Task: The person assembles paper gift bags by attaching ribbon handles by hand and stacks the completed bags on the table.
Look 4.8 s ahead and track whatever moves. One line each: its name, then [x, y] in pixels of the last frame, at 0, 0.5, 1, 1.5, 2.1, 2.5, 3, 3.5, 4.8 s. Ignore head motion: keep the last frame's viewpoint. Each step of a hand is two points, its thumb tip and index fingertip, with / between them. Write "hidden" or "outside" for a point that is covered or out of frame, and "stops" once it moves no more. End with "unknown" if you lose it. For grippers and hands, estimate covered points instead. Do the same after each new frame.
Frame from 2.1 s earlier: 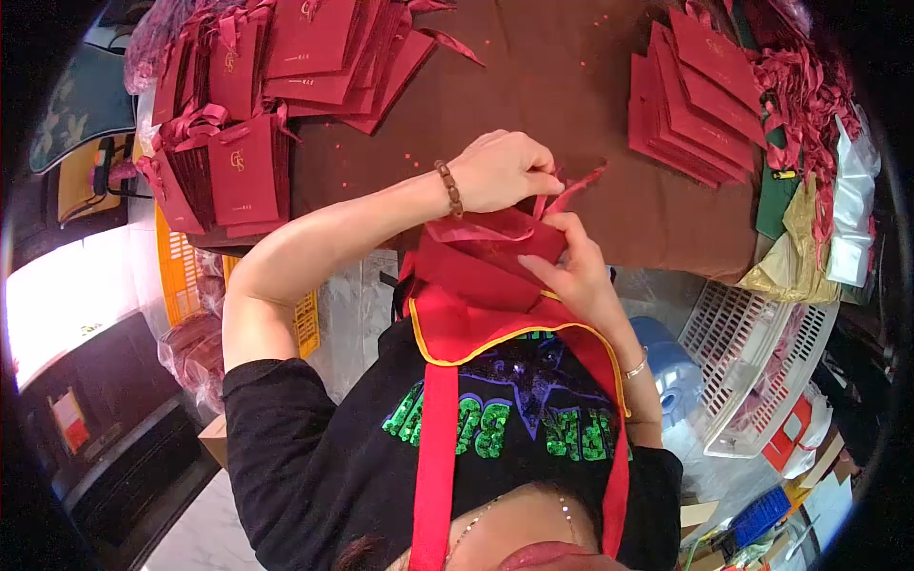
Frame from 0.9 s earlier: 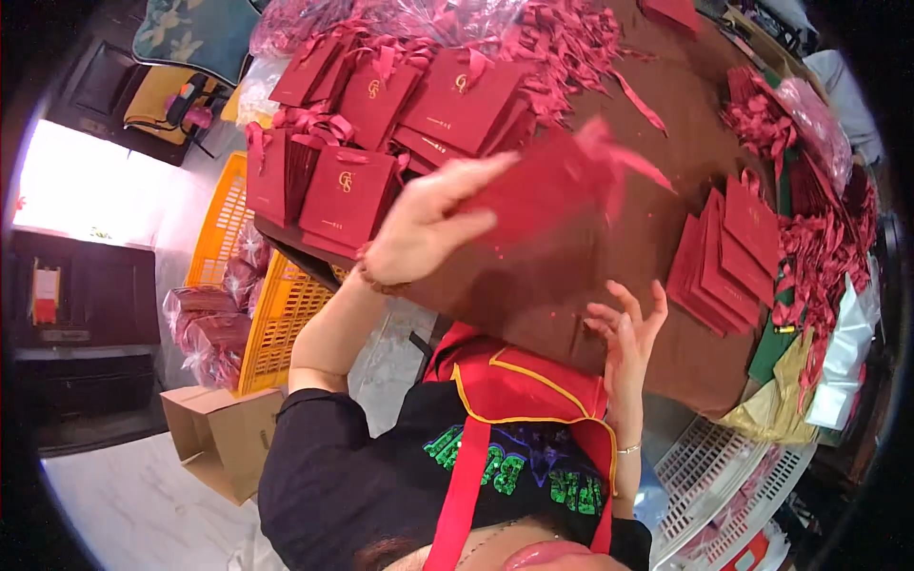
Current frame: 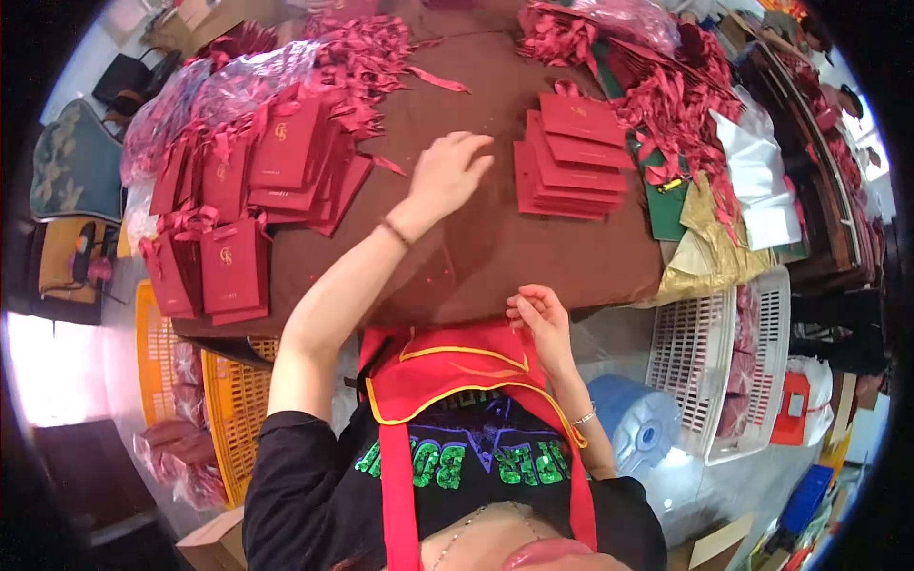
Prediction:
red paper gift bag with gold logo: [581, 118] [577, 124] [544, 125] [468, 204] [465, 221] [464, 234] [450, 254] [448, 263] [449, 273]
red satin ribbon: [436, 80] [436, 80] [436, 80] [436, 80] [419, 88] [393, 135] [391, 171] [389, 181] [387, 187]
left hand: [486, 161]/[485, 142] [538, 149]/[552, 139] [538, 170]/[532, 147] [438, 261]/[441, 235] [457, 114]/[456, 109] [357, 124]/[363, 118] [419, 223]/[423, 213] [429, 231]/[430, 223] [432, 246]/[431, 241]
right hand: [520, 302]/[520, 290] [511, 297]/[511, 288] [573, 205]/[543, 202] [503, 217]/[504, 208] [455, 213]/[466, 169] [463, 204]/[470, 188] [459, 216]/[458, 212] [456, 233]/[449, 226] [458, 244]/[452, 230]

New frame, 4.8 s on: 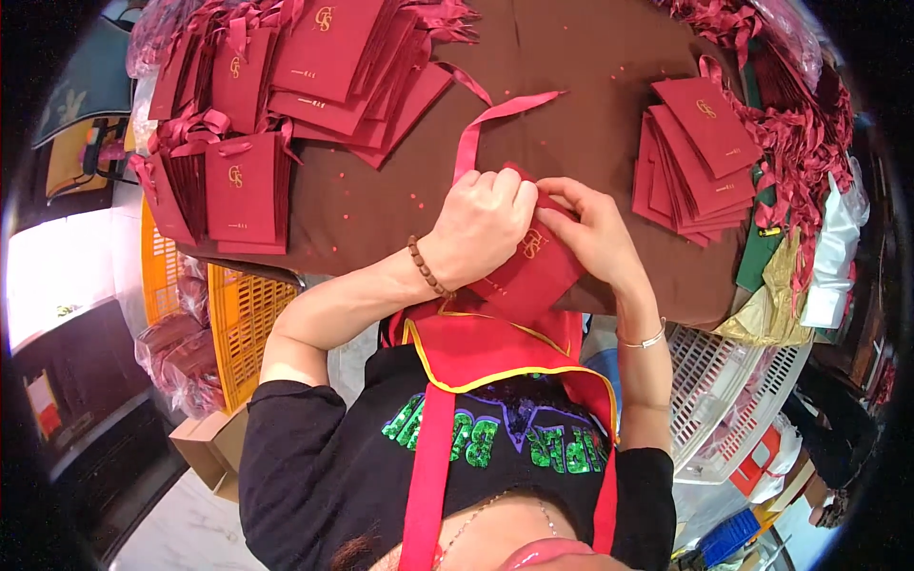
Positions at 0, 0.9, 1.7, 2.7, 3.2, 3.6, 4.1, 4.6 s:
red paper gift bag with gold logo: [526, 253] [518, 278] [518, 260] [499, 291] [500, 291] [508, 288] [476, 299] [472, 293]
red satin ribbon: [476, 124] [469, 133] [463, 200] [416, 198] [475, 234] [526, 207] [509, 244] [454, 287]
left hand: [513, 210]/[514, 206] [506, 234]/[499, 229] [503, 116]/[494, 89] [450, 88]/[472, 71] [486, 172]/[488, 164] [516, 268]/[526, 260] [507, 218]/[522, 206] [472, 204]/[487, 182]
right hand: [544, 214]/[539, 190] [534, 256]/[533, 240] [534, 227]/[538, 200] [537, 284]/[557, 256] [553, 286]/[556, 267] [547, 285]/[548, 263] [513, 278]/[513, 255] [529, 271]/[528, 264]

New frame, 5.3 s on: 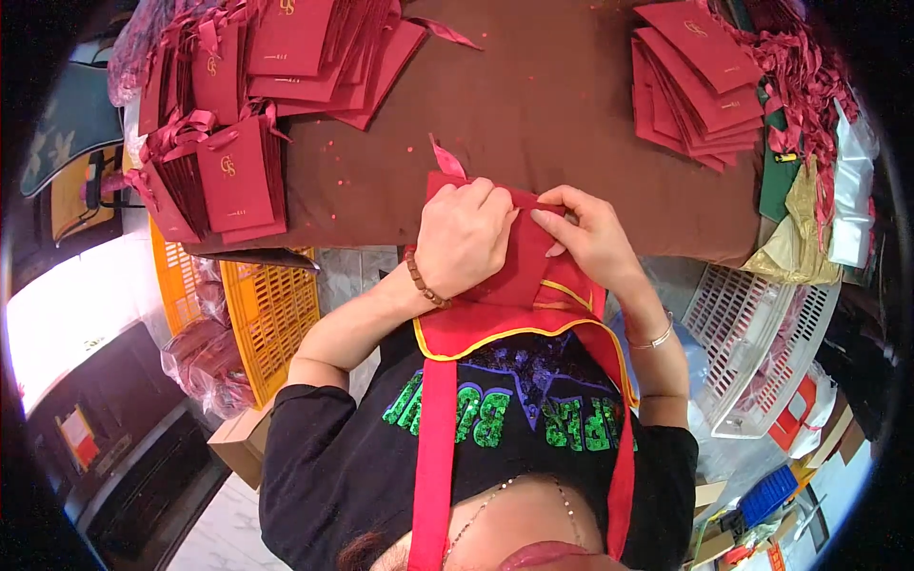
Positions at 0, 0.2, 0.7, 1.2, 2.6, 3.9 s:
red paper gift bag with gold logo: [493, 246] [495, 245] [496, 248] [496, 248] [505, 243] [490, 270]
red satin ribbon: [450, 164] [450, 162] [452, 162] [453, 162] [471, 155] [496, 253]
left hand: [510, 215]/[497, 216] [513, 215]/[500, 214] [520, 208]/[506, 209] [519, 213]/[505, 214] [530, 225]/[520, 226] [522, 205]/[525, 175]
right hand: [537, 215]/[535, 207] [540, 215]/[536, 208] [542, 219]/[539, 210] [541, 222]/[539, 214] [557, 228]/[553, 220] [545, 242]/[541, 227]

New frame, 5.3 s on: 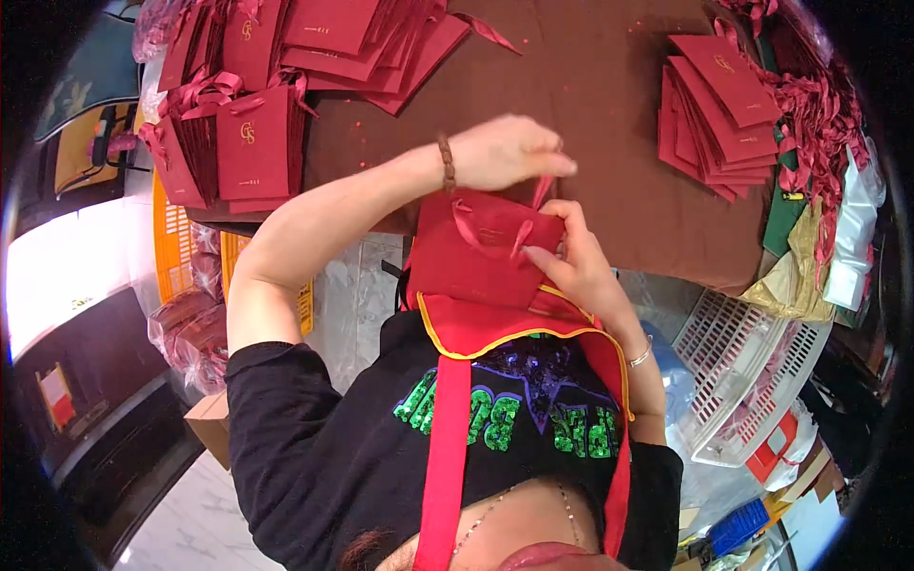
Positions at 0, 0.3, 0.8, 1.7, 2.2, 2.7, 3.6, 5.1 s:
red paper gift bag with gold logo: [483, 254] [483, 236] [567, 166] [580, 170] [563, 196] [555, 208] [549, 228] [547, 217]
red satin ribbon: [493, 243] [501, 197] [634, 78] [547, 66] [548, 84] [540, 97] [529, 119] [533, 110]
left hand: [563, 161]/[533, 163] [560, 82]/[531, 95] [567, 114]/[575, 99] outside [501, 5]/[499, 3] outside unknown
right hand: [527, 250]/[538, 213] [528, 247]/[547, 197] [600, 151]/[631, 121] [601, 140]/[607, 120] [572, 157]/[590, 133] [560, 170]/[580, 145] [561, 189]/[571, 161] [565, 174]/[556, 155]

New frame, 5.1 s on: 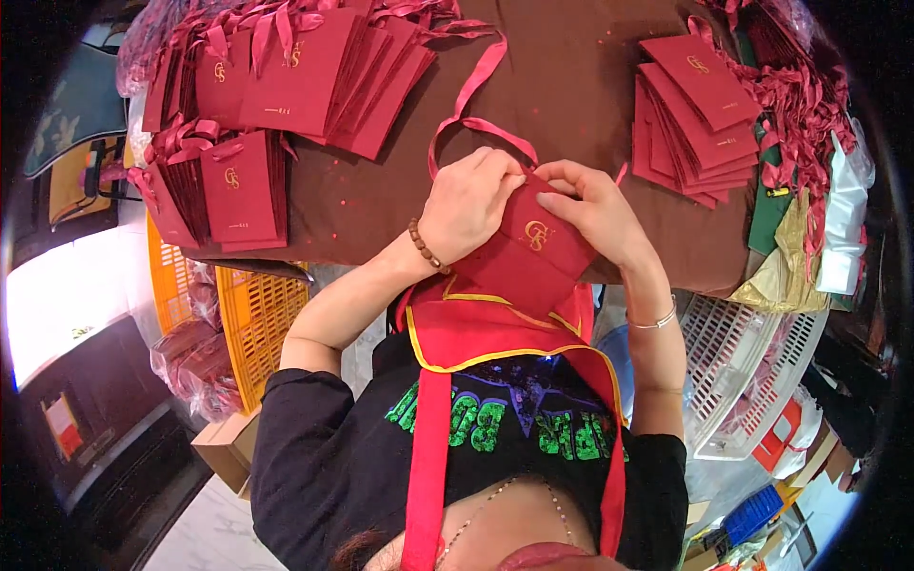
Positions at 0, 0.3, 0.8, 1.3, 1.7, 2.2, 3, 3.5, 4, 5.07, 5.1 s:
red paper gift bag with gold logo: [526, 244] [528, 248] [529, 268] [513, 291] [504, 291] [515, 276] [521, 283] stops
red satin ribbon: [507, 137] [506, 139] [505, 151] [526, 184] [526, 165] [492, 146] [484, 148] [497, 157] [500, 155] [505, 149] [505, 149]
red satin ribbon: [464, 100] [463, 102] [463, 109] [455, 131] [449, 168] [464, 193] [503, 234] [521, 203] [523, 197] [522, 186] [522, 186]
left hand: [518, 180]/[512, 176] [521, 191]/[516, 187] [519, 220]/[520, 216] [495, 231]/[492, 233] [509, 194]/[503, 196] [454, 130]/[442, 114] [499, 216]/[531, 188] [539, 260]/[542, 248] [538, 269]/[539, 261] [544, 260]/[537, 259] [544, 259]/[536, 257]
right hand: [542, 199]/[532, 180] [542, 200]/[532, 181] [546, 216]/[536, 199] [518, 258]/[520, 242] [513, 262]/[514, 244] [549, 242]/[557, 212] [577, 268]/[590, 253] [577, 271]/[574, 264] [573, 270]/[569, 264] [572, 268]/[569, 257] [573, 268]/[569, 256]

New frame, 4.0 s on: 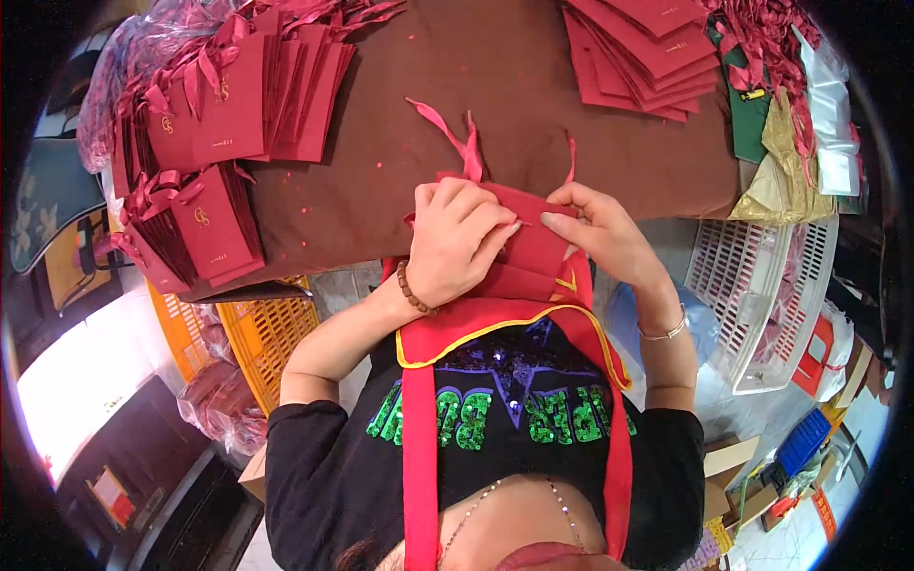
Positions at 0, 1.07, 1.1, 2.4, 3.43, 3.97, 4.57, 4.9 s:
red paper gift bag with gold logo: [500, 244] [500, 247] [501, 248] [501, 262] [470, 251] [466, 249] [463, 259] [463, 245]
red satin ribbon: [440, 123] [444, 115] [444, 115] [435, 121] [526, 160] [389, 190] [516, 163] [531, 157]
red satin ribbon: [473, 157] [468, 146] [468, 146] [459, 145] [458, 260] [472, 257] [468, 260] [469, 200]
left hand: [508, 226]/[506, 217] [512, 216]/[503, 215] [512, 214]/[502, 214] [508, 214]/[507, 206] [497, 213]/[487, 214] [444, 105]/[428, 118] [500, 202]/[473, 199] [475, 86]/[480, 104]
right hand: [545, 219]/[542, 214] [545, 217]/[541, 207] [546, 217]/[540, 206] [536, 227]/[536, 206] [506, 228]/[517, 205] [511, 236]/[519, 217] [503, 240]/[509, 214] [510, 239]/[517, 200]

